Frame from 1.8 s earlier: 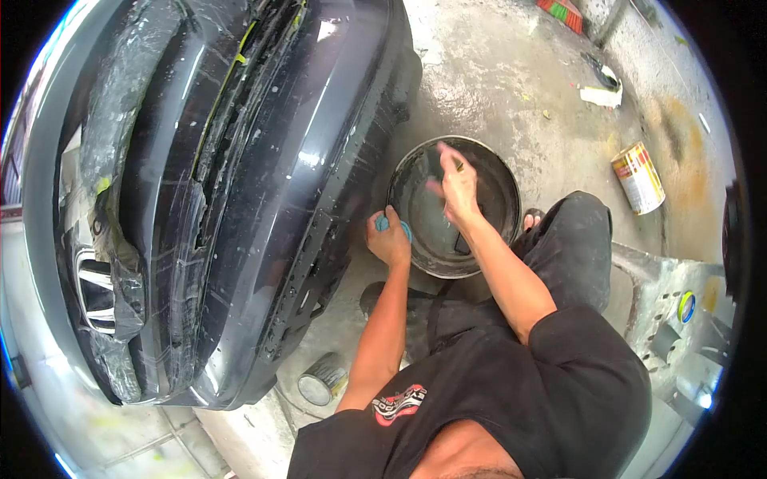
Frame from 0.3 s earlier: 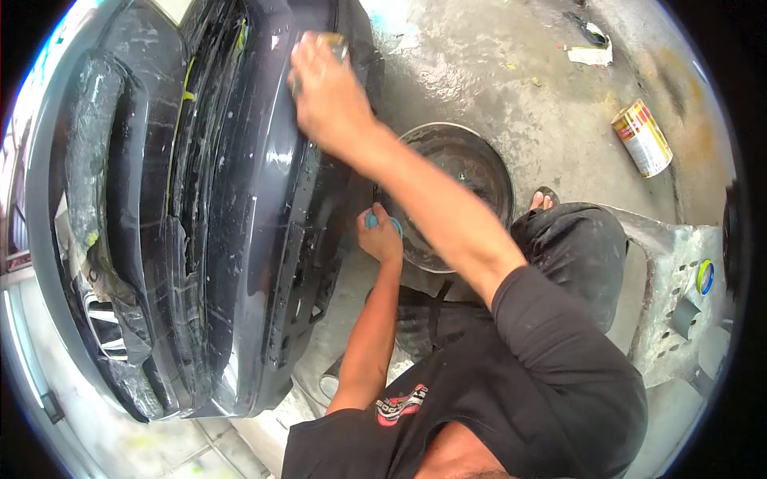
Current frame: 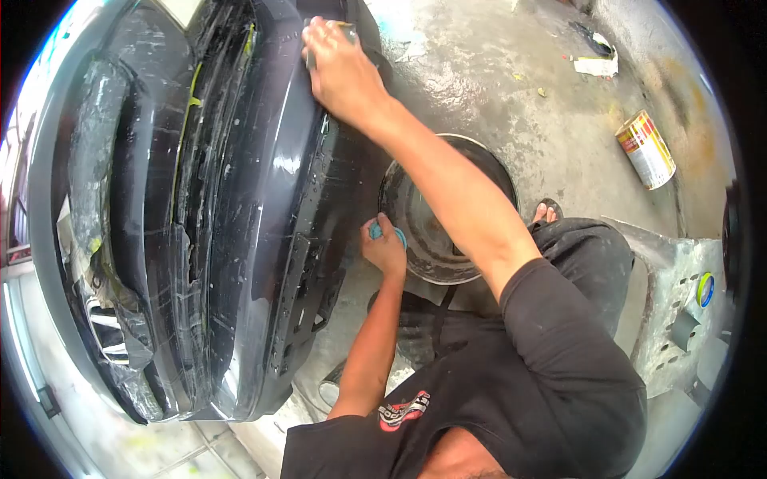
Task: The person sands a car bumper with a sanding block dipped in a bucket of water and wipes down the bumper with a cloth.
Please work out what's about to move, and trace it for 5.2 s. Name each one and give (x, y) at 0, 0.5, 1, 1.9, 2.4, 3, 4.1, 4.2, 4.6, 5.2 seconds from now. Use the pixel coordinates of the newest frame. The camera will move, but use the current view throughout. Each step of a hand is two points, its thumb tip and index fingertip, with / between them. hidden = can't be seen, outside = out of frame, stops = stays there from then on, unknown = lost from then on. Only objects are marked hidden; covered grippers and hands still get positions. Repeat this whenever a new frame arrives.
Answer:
folded gray and yellow sandpaper: (338, 36) (327, 40) (301, 149) (320, 57) (307, 31) (267, 94) (299, 25) (291, 69) (290, 71) (308, 6)
right hand: (308, 64)/(302, 33) (299, 71)/(296, 42) (300, 184)/(279, 158) (308, 88)/(293, 64) (289, 32)/(289, 21) (259, 131)/(273, 83) (275, 43)/(310, 18) (277, 93)/(308, 50) (279, 101)/(310, 56) (298, 12)/(319, 3)

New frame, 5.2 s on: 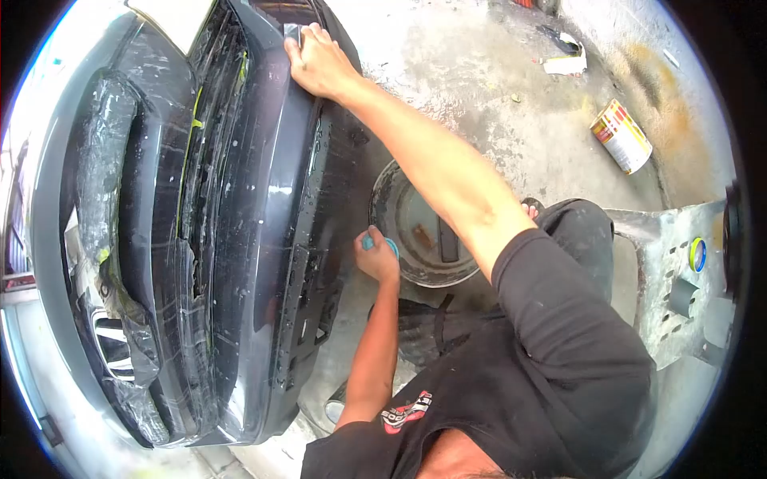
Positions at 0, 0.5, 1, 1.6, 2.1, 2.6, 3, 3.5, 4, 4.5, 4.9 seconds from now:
folded gray and yellow sandpaper: (295, 35) (319, 70) (307, 54) (301, 50) (283, 167) (282, 153) (309, 111) (321, 46) (307, 92) (291, 181) (290, 174)
right hand: (287, 41)/(304, 31) (329, 98)/(302, 74) (325, 76)/(290, 58) (313, 70)/(290, 50) (293, 214)/(272, 187) (304, 194)/(280, 172) (317, 151)/(297, 126) (326, 61)/(310, 43) (314, 133)/(294, 103) (315, 226)/(284, 202) (315, 221)/(285, 196)

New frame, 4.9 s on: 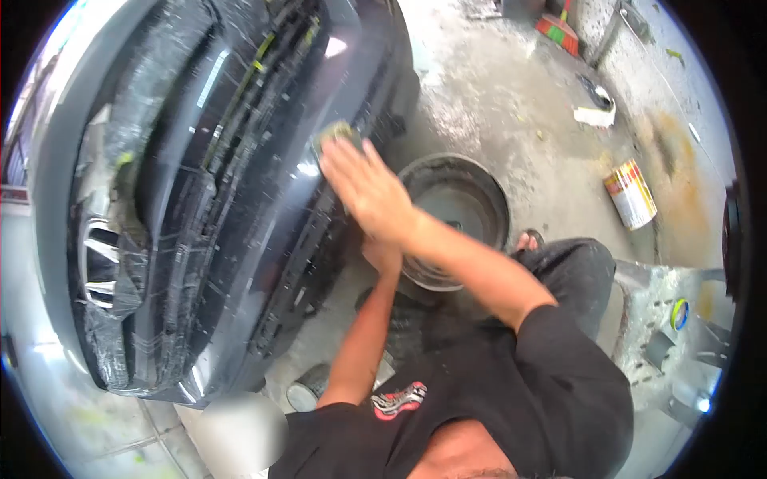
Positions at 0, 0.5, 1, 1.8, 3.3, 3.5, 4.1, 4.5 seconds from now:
folded gray and yellow sandpaper: (334, 139) (358, 87) (351, 93) (360, 93) (377, 20) (335, 141) (368, 197) (441, 206)
right hand: (345, 191)/(325, 158) (358, 127)/(345, 95) (355, 118)/(338, 83) (355, 125)/(346, 96) (383, 34)/(367, 15) (347, 182)/(314, 153) (388, 210)/(355, 183) (444, 209)/(438, 197)

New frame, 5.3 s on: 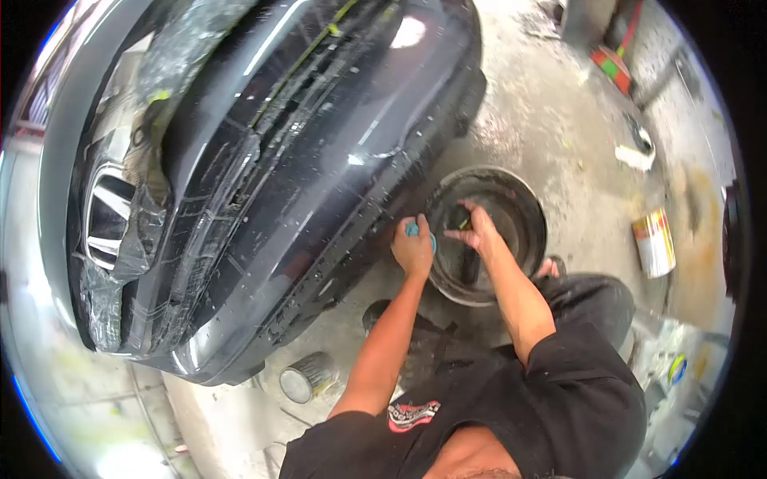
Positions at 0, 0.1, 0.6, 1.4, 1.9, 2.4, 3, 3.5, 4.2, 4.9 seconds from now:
folded gray and yellow sandpaper: (457, 219) (460, 216) (448, 90) (433, 93) (459, 78) (465, 30) (460, 62) (450, 13) (410, 117) (395, 123)
right hand: (466, 202)/(456, 202) (474, 197)/(461, 195) (407, 100)/(425, 68) (397, 122)/(407, 91) (439, 95)/(440, 68) (458, 35)/(456, 24) (449, 78)/(442, 52) (442, 19)/(438, 2) (403, 164)/(396, 131) (402, 166)/(387, 138)

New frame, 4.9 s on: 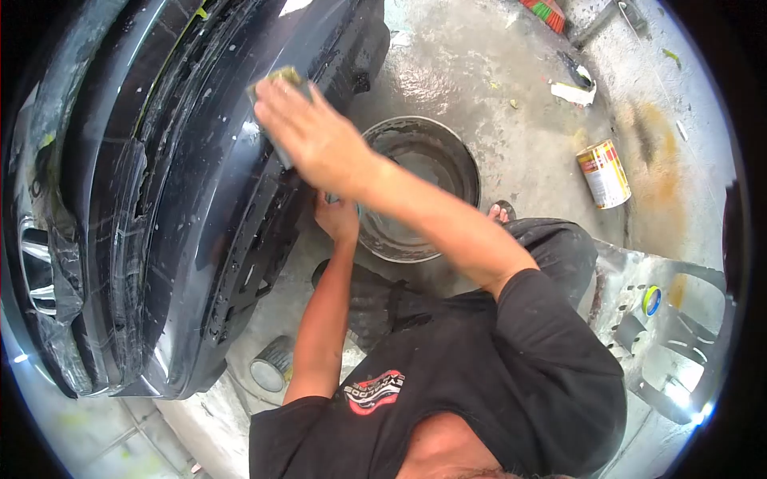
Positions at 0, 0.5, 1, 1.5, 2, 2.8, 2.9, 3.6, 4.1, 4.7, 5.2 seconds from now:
folded gray and yellow sandpaper: (276, 91) (330, 39) (354, 1) (351, 3) (346, 1) outside outside (330, 32) (344, 18) (406, 38) (445, 55)
small blue cloth: (332, 198) (337, 196) (337, 195) (337, 194) (338, 195) (336, 195) (336, 195) (336, 196) (337, 196) (343, 186) hidden
left hand: (345, 184)/(336, 186) (340, 181)/(333, 187) (340, 181)/(333, 186) (341, 178)/(335, 185) (340, 177)/(335, 184) (340, 181)/(335, 185) (340, 180)/(334, 185) (339, 181)/(332, 187) (340, 180)/(331, 186) (356, 181)/(337, 178) (448, 190)/(438, 181)
right hand: (292, 135)/(267, 110) (321, 76)/(309, 44) (339, 23)/outside (348, 19)/outside (336, 25)/(329, 1) outside outside (307, 53)/(305, 20) (323, 43)/(321, 8) outside (464, 47)/(445, 45)

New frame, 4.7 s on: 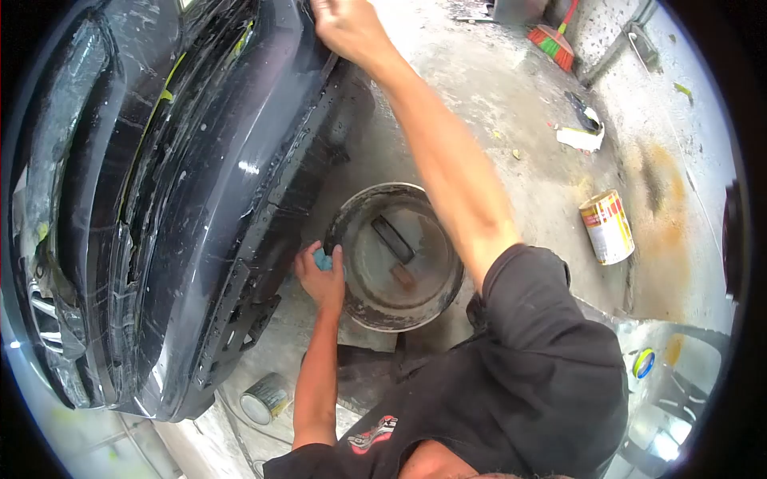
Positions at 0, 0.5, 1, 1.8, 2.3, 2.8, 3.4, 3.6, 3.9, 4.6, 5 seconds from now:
folded gray and yellow sandpaper: (385, 108) (431, 123) (444, 125) (430, 134) (415, 143) (361, 171) (337, 244) (338, 220) (387, 179) (248, 159) (284, 89)
small blue cloth: (322, 259) hidden hidden hidden hidden (433, 244) stops
left hand: (339, 250)/(320, 245) (437, 254)/(428, 244) (419, 221)/(420, 238) (358, 61)/(357, 3) (313, 216)/(284, 138) (289, 244)/(298, 180) (289, 209)/(298, 202) (296, 198)/(313, 178) (217, 285)/(204, 238) (212, 296)/(180, 252) (214, 293)/(179, 249)
right hand: outside (452, 113)/(432, 109) (461, 118)/(442, 113) (448, 127)/(428, 123) (439, 136)/(417, 133) (409, 158)/(373, 143) (380, 294)/(333, 183) (340, 235)/(322, 204) (368, 189)/(374, 158) (224, 182)/(282, 135) (258, 106)/(321, 70)

